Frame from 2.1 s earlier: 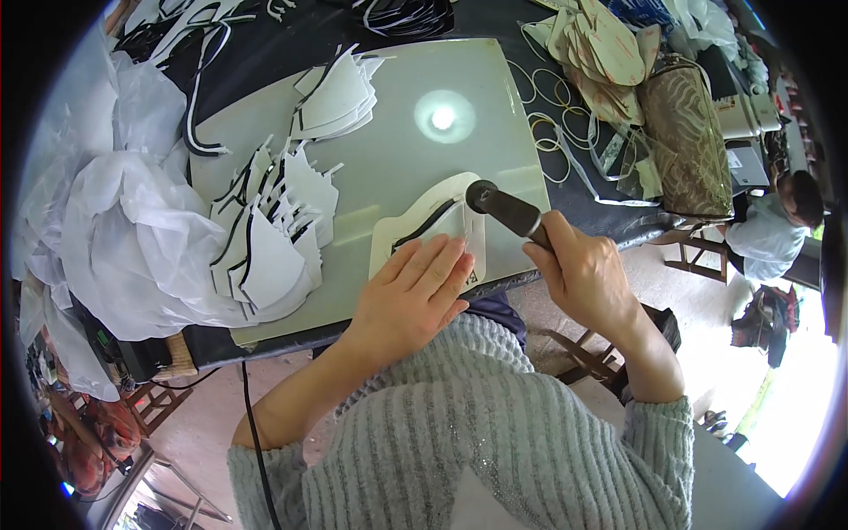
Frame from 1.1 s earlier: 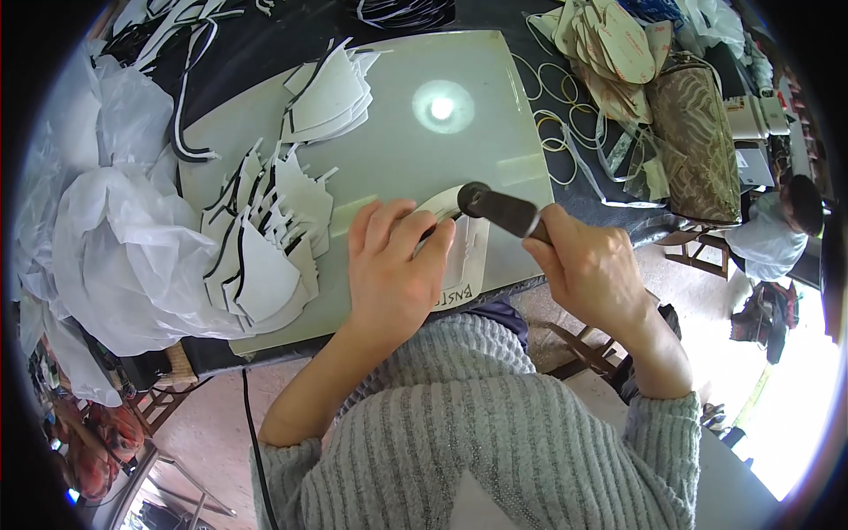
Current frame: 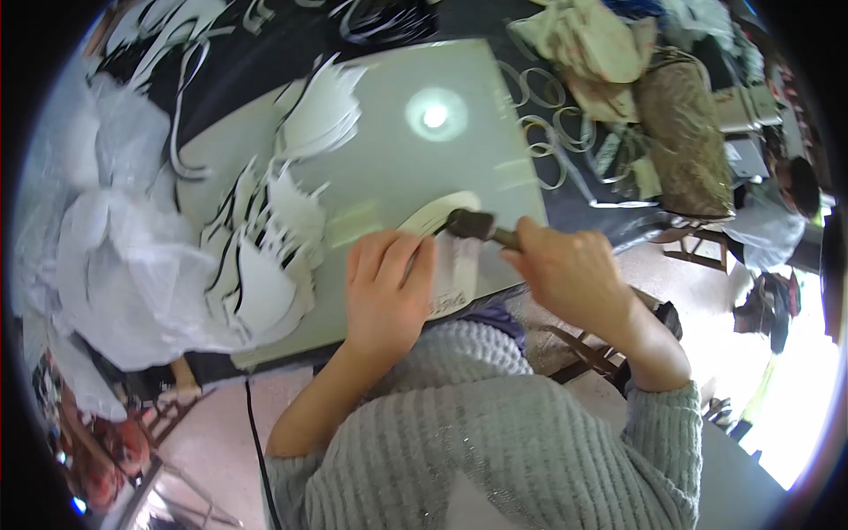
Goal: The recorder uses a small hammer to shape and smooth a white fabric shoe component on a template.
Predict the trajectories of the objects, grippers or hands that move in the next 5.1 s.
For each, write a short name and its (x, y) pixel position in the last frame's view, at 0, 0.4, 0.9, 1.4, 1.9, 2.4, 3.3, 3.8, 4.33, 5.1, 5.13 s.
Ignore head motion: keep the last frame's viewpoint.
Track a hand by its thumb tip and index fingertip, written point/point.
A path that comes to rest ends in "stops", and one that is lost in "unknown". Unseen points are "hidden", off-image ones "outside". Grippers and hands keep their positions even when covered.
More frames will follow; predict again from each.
small hammer with wooden handle: (488, 231) (453, 235) (446, 230) (441, 221) (453, 209) (490, 201) (480, 231) (472, 231) (459, 241) (478, 238) (469, 243)
cream template with handwritten label: (448, 265) (431, 271) (432, 268) (430, 267) (428, 271) (436, 265) (438, 268) (434, 269) stops
white fabric shoe piece with black trim: (445, 257) (421, 266) (423, 263) (420, 261) (423, 262) (434, 255) (438, 264) (433, 265) stops
left hand: (420, 264)/(425, 243) (402, 267)/(406, 249) (404, 262)/(407, 244) (402, 261)/(405, 242) (404, 262)/(408, 243) (411, 277)/(418, 244) (420, 278)/(420, 244) (412, 266)/(406, 246) (413, 283)/(415, 251) (402, 284)/(412, 263) (403, 283)/(411, 262)
right hand: (504, 256)/(533, 249) (472, 265)/(500, 249) (472, 255)/(496, 242) (460, 249)/(484, 235) (468, 241)/(498, 232) (499, 226)/(528, 224) (481, 254)/(513, 247) (479, 256)/(512, 252) (474, 261)/(506, 256) stops

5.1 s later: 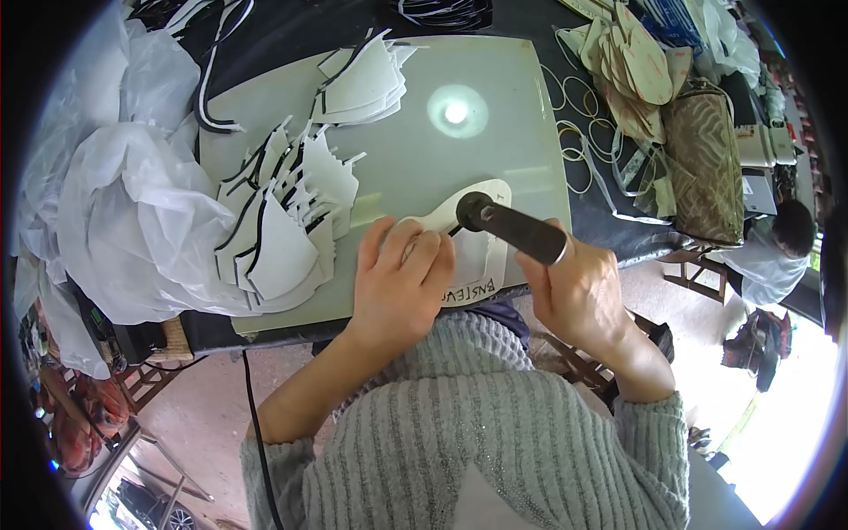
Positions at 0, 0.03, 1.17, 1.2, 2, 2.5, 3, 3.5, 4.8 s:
small hammer with wooden handle: (517, 231) (507, 234) (482, 244) (483, 247) (478, 248) (476, 257) (464, 261) (455, 262) (515, 231)
cream template with handwritten label: (464, 254) (464, 258) (459, 264) (458, 266) (455, 267) (454, 275) (451, 284) (454, 283) (457, 255)
white fabric shoe piece with black trim: (466, 252) (467, 255) (457, 265) (457, 267) (452, 270) (448, 277) (441, 282) (441, 282) (455, 259)
left hand: (430, 266)/(445, 244) (431, 265)/(445, 244) (426, 273)/(432, 248) (425, 273)/(431, 248) (415, 273)/(420, 260) (410, 276)/(422, 255) (411, 277)/(419, 255) (410, 268)/(410, 258) (407, 238)/(397, 225)
right hand: (509, 253)/(543, 255) (504, 255)/(538, 256) (494, 270)/(526, 264) (493, 270)/(525, 264) (489, 268)/(524, 259) (493, 272)/(523, 259) (478, 280)/(512, 270) (470, 277)/(507, 268) (521, 254)/(551, 255)

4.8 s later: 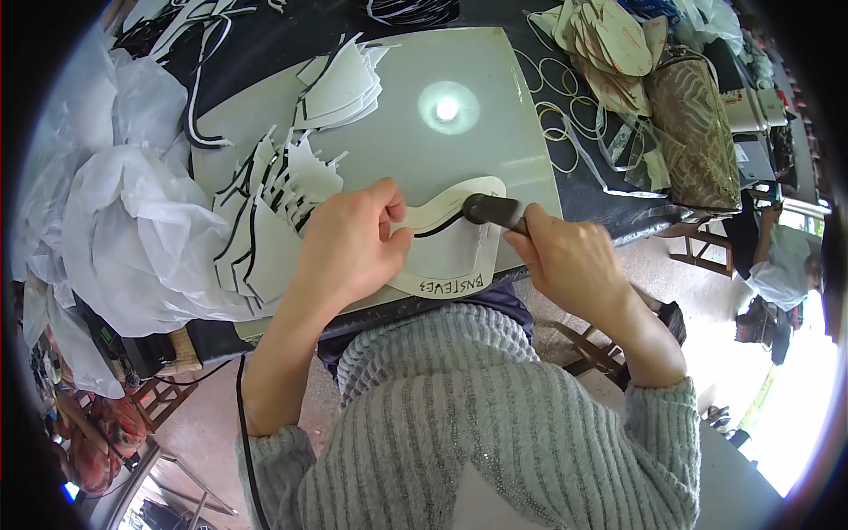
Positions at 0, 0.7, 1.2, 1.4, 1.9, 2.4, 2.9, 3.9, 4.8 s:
small hammer with wooden handle: (504, 215) (449, 224) (466, 219) (492, 203) (439, 215) (511, 116) (498, 133) (450, 303) (450, 301)
cream template with handwritten label: (448, 244) (432, 259) (440, 250) (438, 225) (444, 182) (446, 204) (451, 217) (469, 211) (477, 212)
white fabric shoe piece with black trim: (447, 248) (431, 260) (440, 253) (441, 229) (446, 184) (446, 209) (448, 221) (461, 220) (456, 229)
left hand: (397, 231)/(387, 219) (390, 226)/(383, 217) (401, 230)/(383, 219) (400, 223)/(385, 210) (389, 210)/(379, 192) (388, 212)/(382, 195) (394, 216)/(390, 199) (431, 228)/(429, 224) (420, 233)/(424, 226)
right hand: (512, 237)/(543, 236) (455, 248)/(497, 241) (476, 242)/(512, 240) (493, 233)/(530, 233) (455, 229)/(492, 227) (504, 150)/(532, 167) (501, 167)/(524, 176) (484, 291)/(488, 281) (482, 293)/(485, 280)

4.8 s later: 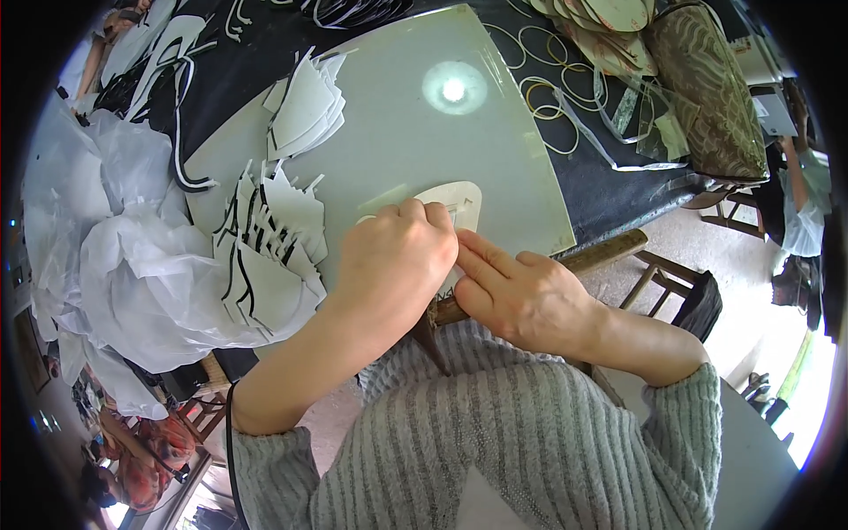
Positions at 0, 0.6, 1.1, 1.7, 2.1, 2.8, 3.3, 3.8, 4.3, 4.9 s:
small hammer with wooden handle: (450, 310) (448, 306) (446, 304) (447, 306) (445, 305) (435, 304) (453, 304) (462, 303) (481, 214) (478, 206)
cream template with handwritten label: (458, 219) (458, 219) (458, 219) (458, 219) (458, 219) (458, 219) (432, 233) (422, 242) (425, 256) (426, 256)
white fabric shoe piece with black trim: (456, 225) (456, 225) (456, 225) (456, 225) (456, 225) (456, 225) (437, 243) (443, 245) stops
left hand: (413, 242)/(415, 235) (418, 228)/(413, 223) (416, 227)/(412, 221) (416, 236)/(418, 228) (426, 222)/(414, 216) (386, 252)/(416, 225) (396, 269)/(416, 232) (409, 271)/(423, 231) (408, 264)/(424, 225) (405, 263)/(422, 228)
right hand: (485, 298)/(485, 285) (483, 297)/(484, 282) (482, 288)/(483, 280) (483, 291)/(485, 281) (480, 292)/(482, 278) (467, 295)/(468, 277) (484, 293)/(483, 283) (495, 286)/(491, 274) (494, 235)/(533, 223) (492, 229)/(532, 219)

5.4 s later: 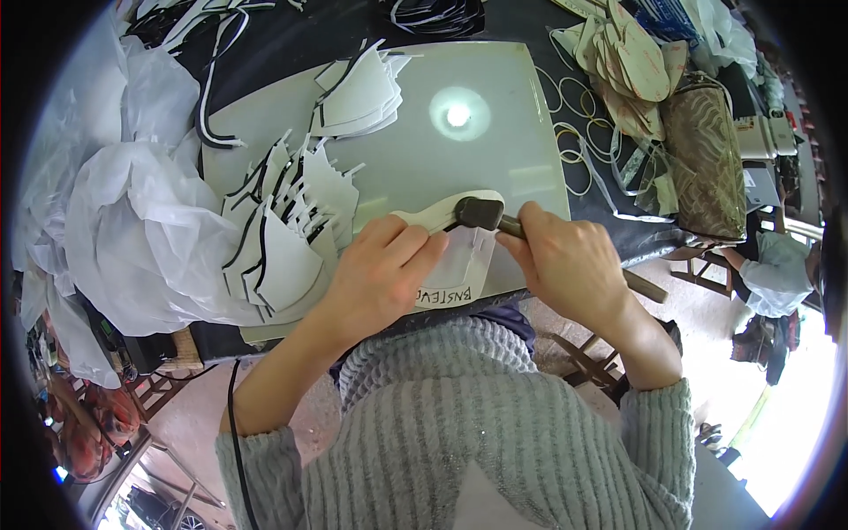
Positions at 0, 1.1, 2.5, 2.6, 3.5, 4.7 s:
small hammer with wooden handle: (493, 217) (509, 220) (472, 200) (471, 198) (435, 223) (515, 174)
cream template with handwritten label: (454, 254) (440, 259) (444, 252) (443, 249) (432, 247) (452, 251)
white fabric shoe piece with black trim: (453, 257) (437, 261) (440, 253) (439, 251) (430, 254) (450, 255)
left hand: (417, 267)/(442, 236) (386, 278)/(379, 266) (406, 224)/(401, 217) (405, 221)/(399, 215) (374, 183)/(376, 186) (414, 190)/(408, 187)
right hand: (503, 240)/(538, 236) (508, 246)/(546, 243) (473, 225)/(493, 237) (478, 223)/(500, 231) (439, 244)/(469, 238) unknown

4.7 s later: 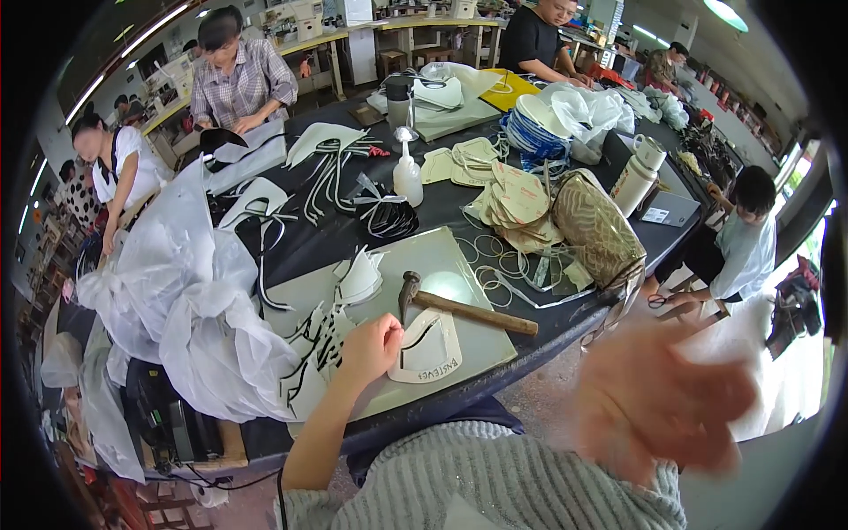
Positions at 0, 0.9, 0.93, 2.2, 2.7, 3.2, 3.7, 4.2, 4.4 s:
cream template with handwritten label: (425, 348) (425, 348) (425, 348) (425, 348) (434, 348) (449, 345) stops
white fabric shoe piece with black trim: (424, 350) (424, 350) (424, 350) (424, 350) (434, 349) (446, 342) (443, 335) (432, 317) (430, 336)
left hand: (403, 330)/(400, 329) (406, 317)/(402, 317) (405, 318)/(401, 317) (396, 336)/(393, 331) (399, 372)/(412, 353) (461, 356)/(433, 350) (441, 347)/(430, 352) (446, 353)/(438, 344) (399, 332)/(394, 332)

